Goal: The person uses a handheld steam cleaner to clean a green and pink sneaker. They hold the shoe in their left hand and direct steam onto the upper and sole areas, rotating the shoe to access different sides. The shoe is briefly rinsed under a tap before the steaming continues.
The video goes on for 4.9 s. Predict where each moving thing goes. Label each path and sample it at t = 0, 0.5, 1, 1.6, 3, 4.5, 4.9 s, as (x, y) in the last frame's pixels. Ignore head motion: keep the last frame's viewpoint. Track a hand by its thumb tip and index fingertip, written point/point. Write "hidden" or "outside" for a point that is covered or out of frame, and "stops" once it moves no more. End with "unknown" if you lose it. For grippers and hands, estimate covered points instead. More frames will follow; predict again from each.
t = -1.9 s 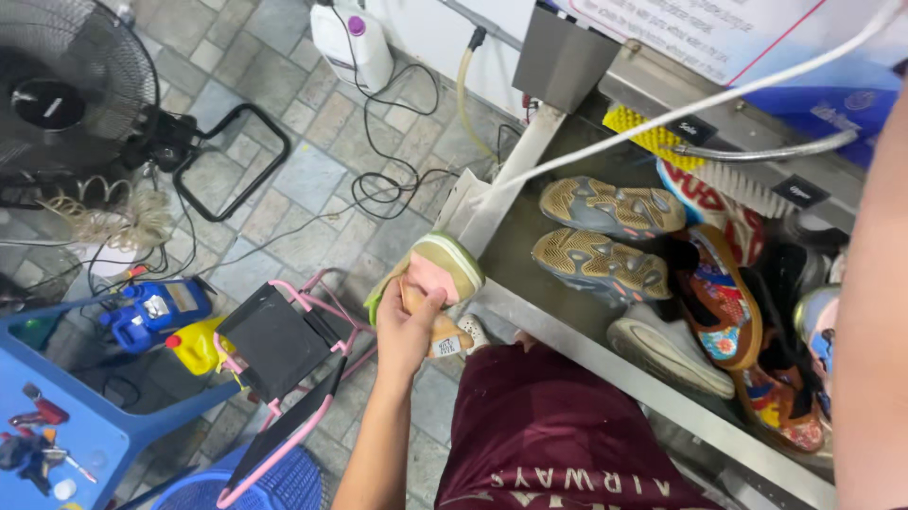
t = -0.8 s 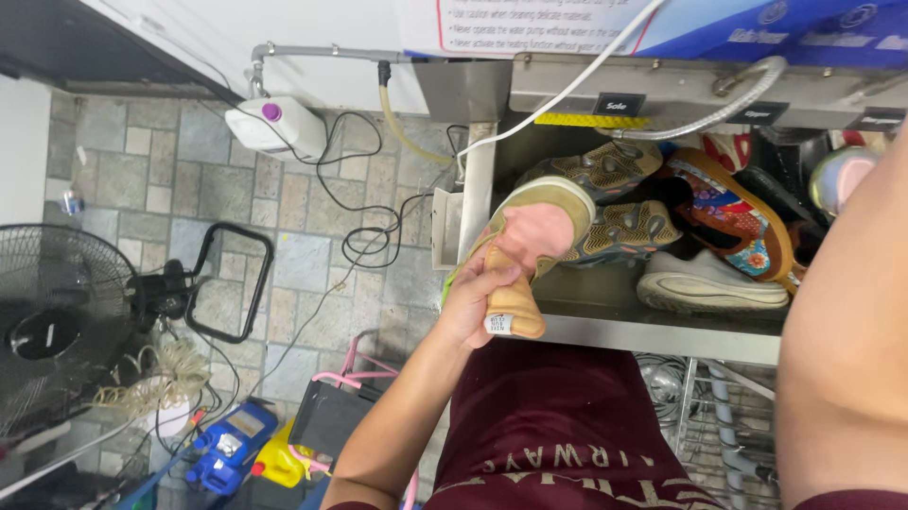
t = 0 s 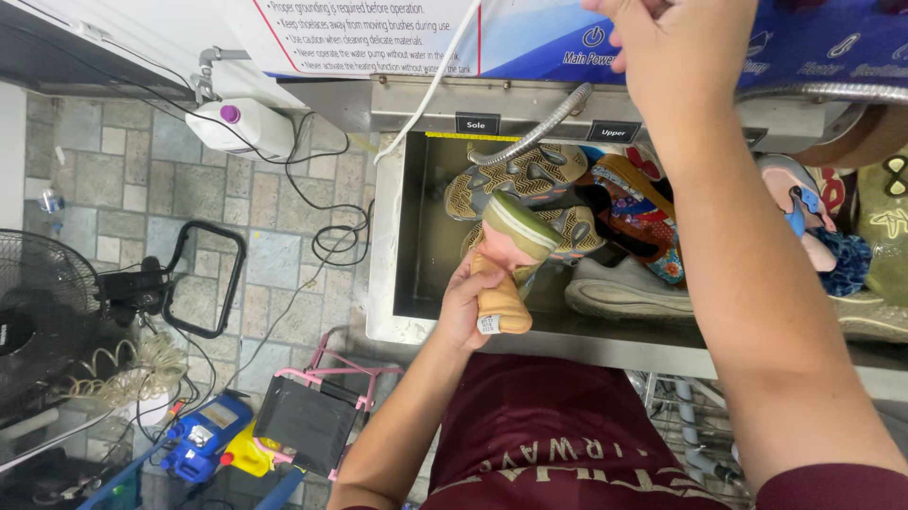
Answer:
green and pink sneaker: (511, 252) (523, 302) (491, 301) (456, 291) (553, 236) (584, 241) (568, 209)
left hand: (498, 277)/(501, 243) (490, 320)/(507, 285) (466, 306)/(485, 279) (419, 300)/(414, 286) (526, 213)/(527, 199) (511, 199)/(559, 191) (497, 162)/(552, 163)
right hand: outside (598, 152)/(615, 148) (514, 326)/(508, 268) (500, 316)/(494, 267) (580, 246)/(553, 240) (641, 241)/(572, 243) (587, 246)/(607, 212)

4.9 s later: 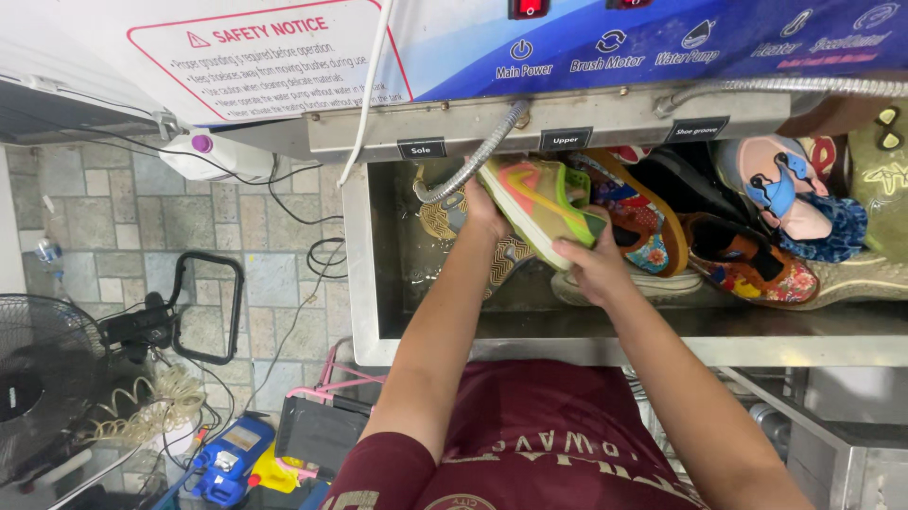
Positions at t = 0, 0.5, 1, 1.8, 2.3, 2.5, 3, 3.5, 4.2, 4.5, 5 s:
green and pink sneaker: (542, 205) (541, 178) (531, 211) (504, 198) (502, 208) (506, 208) (506, 182) (496, 243) outside outside outside
left hand: (469, 163)/(525, 159) (478, 129)/(528, 121) (469, 182)/(512, 166) (440, 237)/(459, 223) (480, 257)/(469, 254) (487, 268)/(472, 259) (496, 251)/(468, 212) (468, 251)/(446, 208) outside outside outside
right hand: (559, 243)/(579, 206) (532, 227)/(550, 209) (538, 290)/(575, 275) (518, 173)/(543, 156) (525, 145)/(512, 149) (532, 160)/(520, 157) (503, 209)/(537, 143) (524, 298)/(538, 221) (522, 450)/(506, 431) outside outside

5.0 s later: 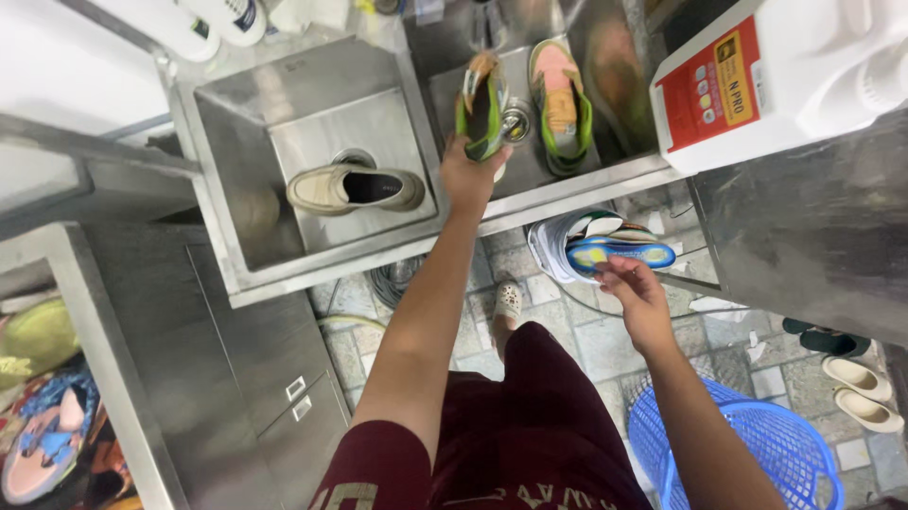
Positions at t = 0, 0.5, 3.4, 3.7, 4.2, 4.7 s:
green and pink sneaker: (484, 106) (417, 136) hidden hidden hidden hidden
green and pink sneaker: (560, 103) (486, 80) outside outside outside outside
left hand: (509, 148)/(478, 143) (533, 142)/(530, 134) outside outside outside outside

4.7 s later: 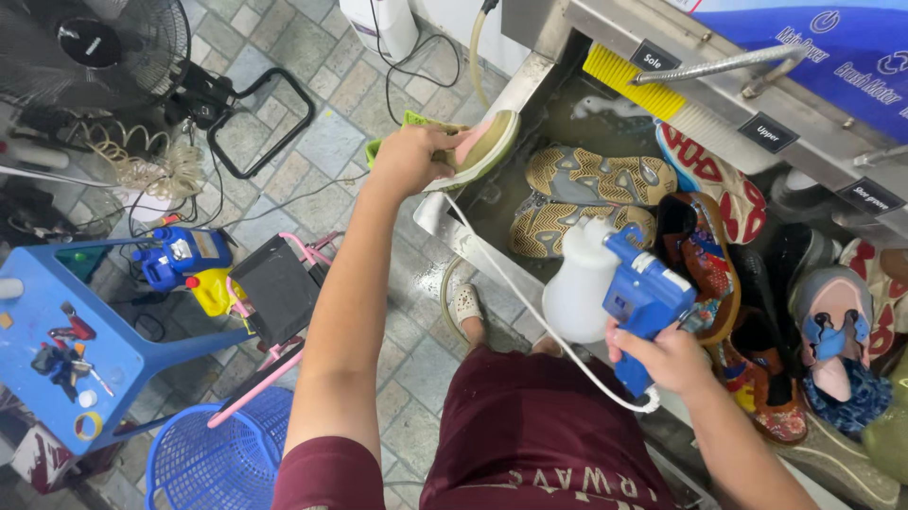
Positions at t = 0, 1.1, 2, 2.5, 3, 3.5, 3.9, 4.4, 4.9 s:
green and pink sneaker: (454, 150) (428, 148) (448, 169) stops
blue and white handheld steam cleaner: (621, 292) (409, 318) (630, 274) (607, 268) (586, 282) (593, 269) (589, 271) (576, 276) (568, 280)
left hand: (448, 178)/(469, 136) (436, 149)/(458, 145) (451, 175)/(456, 165) stops
right hand: (613, 332)/(610, 326) (421, 348)/(406, 318) (628, 325)/(634, 299) (607, 316)/(619, 278) (591, 328)/(601, 287) (594, 317)/(610, 274) (587, 317)/(604, 266) (581, 325)/(590, 291) (574, 327)/(581, 293)

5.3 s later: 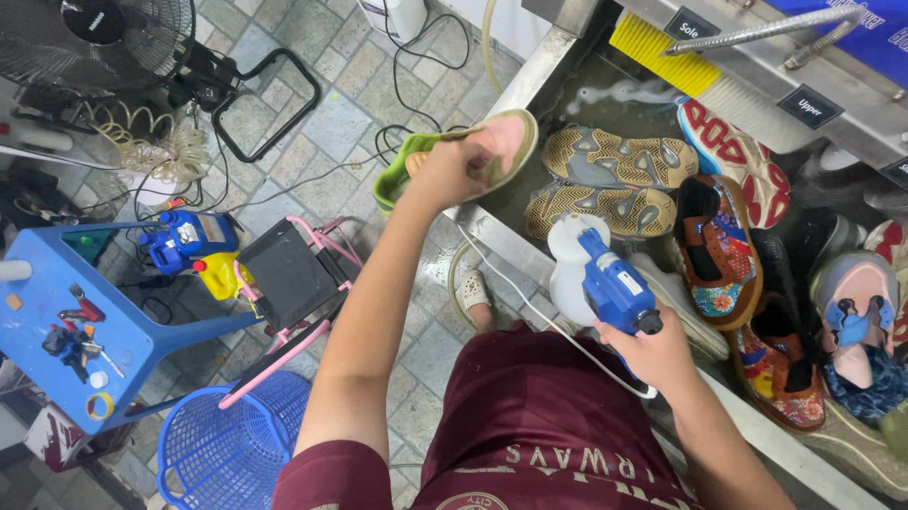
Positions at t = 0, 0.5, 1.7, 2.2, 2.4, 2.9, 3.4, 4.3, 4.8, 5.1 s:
green and pink sneaker: (461, 159) (459, 154) (460, 156) (460, 156) (459, 153) (463, 141) stops
blue and white handheld steam cleaner: (603, 278) (621, 275) (580, 256) (579, 255) (578, 254) (592, 246) (580, 250) (558, 262) (550, 267) (563, 263)
left hand: (483, 189)/(487, 165) (464, 175)/(453, 160) (456, 155)/(440, 137) (455, 156)/(440, 138) (455, 149)/(439, 133) (462, 133)/(445, 120) (462, 134)/(445, 121) (465, 133)/(446, 117) (469, 133)/(452, 121) (461, 147)/(432, 141)
right hand: (598, 326)/(606, 308) (614, 327)/(618, 315) (585, 306)/(594, 288) (584, 305)/(593, 286) (582, 305)/(592, 281) (592, 297)/(601, 269) (584, 301)/(596, 278) (568, 311)/(574, 288) (561, 315)/(564, 283) (570, 310)/(576, 292)

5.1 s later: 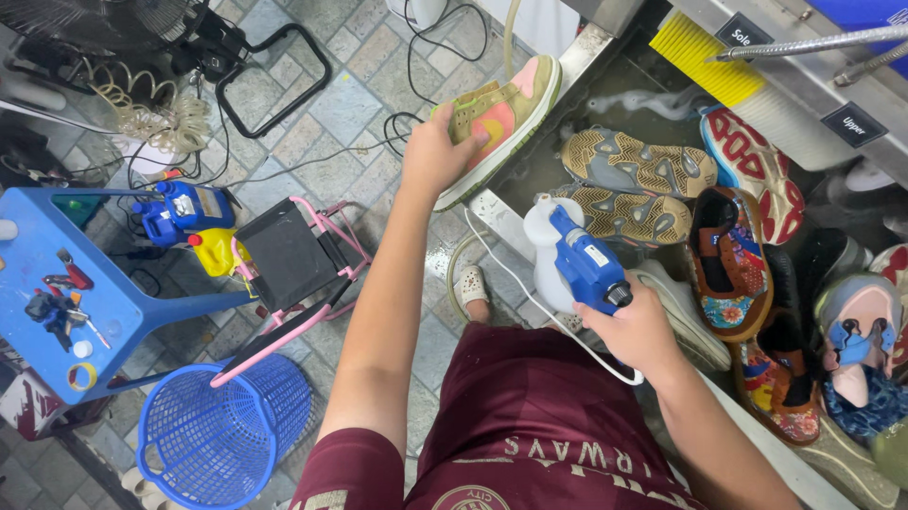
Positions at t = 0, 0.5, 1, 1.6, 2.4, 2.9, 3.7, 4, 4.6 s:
blue and white handheld steam cleaner: (577, 259) (579, 247) (554, 253) (544, 258) (553, 251) (569, 249) stops
left hand: (485, 134)/(456, 126) (467, 138)/(439, 153) (468, 139)/(440, 155) (469, 141)/(447, 154) (473, 143)/(447, 156) (465, 150)/(444, 146) (482, 123)/(469, 131) stops
right hand: (580, 306)/(588, 290) (581, 296)/(588, 279) (560, 300)/(564, 280) (553, 305)/(559, 274) (557, 297)/(562, 273) (572, 296)/(581, 272) (579, 306)/(585, 280) stops

